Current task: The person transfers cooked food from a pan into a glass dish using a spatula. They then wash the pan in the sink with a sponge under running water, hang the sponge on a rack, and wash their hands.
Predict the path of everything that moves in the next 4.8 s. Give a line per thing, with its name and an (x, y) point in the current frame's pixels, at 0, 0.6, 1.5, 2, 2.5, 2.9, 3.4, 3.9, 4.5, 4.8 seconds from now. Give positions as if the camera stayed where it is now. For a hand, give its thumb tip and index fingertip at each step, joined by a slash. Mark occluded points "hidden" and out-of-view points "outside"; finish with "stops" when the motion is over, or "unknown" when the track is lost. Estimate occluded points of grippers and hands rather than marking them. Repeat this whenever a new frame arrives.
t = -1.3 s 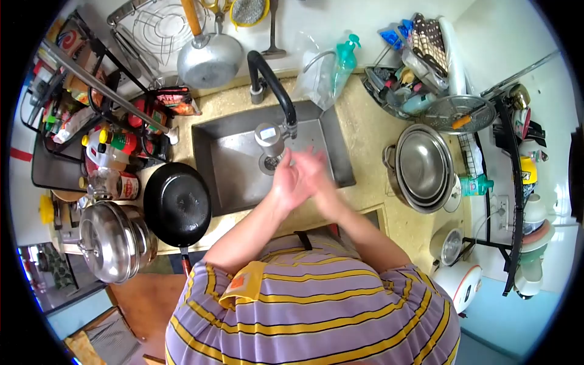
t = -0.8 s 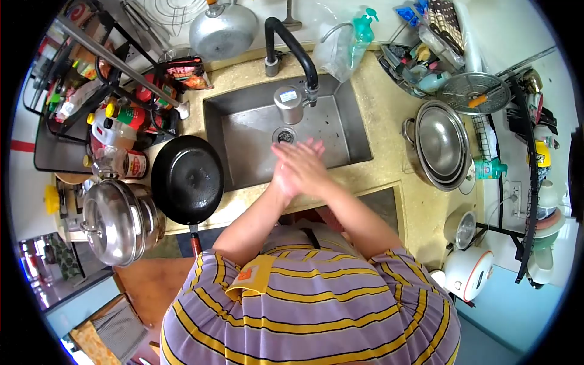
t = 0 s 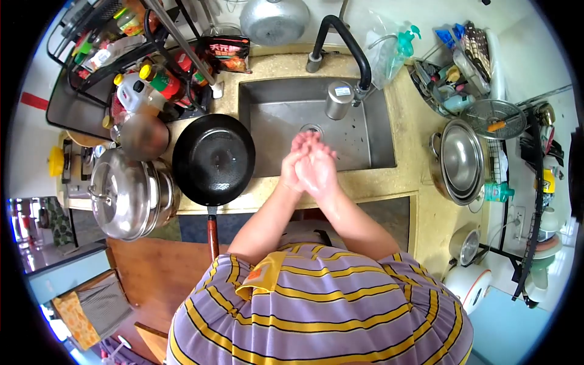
left hand: (305, 136)/(313, 136) (321, 142)/(329, 148) (310, 109)/(319, 108) (326, 108)/(334, 104) (330, 120)/(335, 117) (329, 117)/(336, 111) (329, 116)/(341, 115) (333, 115)/(352, 113) (341, 130)/(340, 132) (349, 137)/(351, 131)
right hand: (322, 143)/(312, 136) (310, 144)/(308, 161) (332, 62)/(332, 46) (326, 99)/(330, 88) (328, 114)/(336, 111) (327, 118)/(335, 114) (321, 117)/(340, 113) (340, 113)/(333, 107) (325, 131)/(321, 130) (330, 123)/(329, 127)

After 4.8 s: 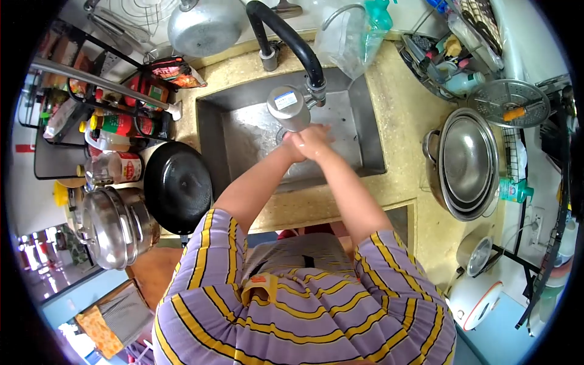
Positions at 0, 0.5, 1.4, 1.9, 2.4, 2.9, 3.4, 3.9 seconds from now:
left hand: (321, 143)/(324, 135) (300, 149)/(304, 140) (282, 127)/(302, 122) (301, 119)/(318, 120) (306, 116)/(316, 123) (322, 133)/(324, 122) (316, 155)/(322, 149) (310, 135)/(311, 127)
right hand: (292, 132)/(295, 134) (305, 117)/(297, 120) (316, 114)/(305, 121) (306, 105)/(302, 107) (290, 132)/(298, 123) (303, 131)/(305, 126) (299, 134)/(305, 137) (292, 141)/(293, 137)

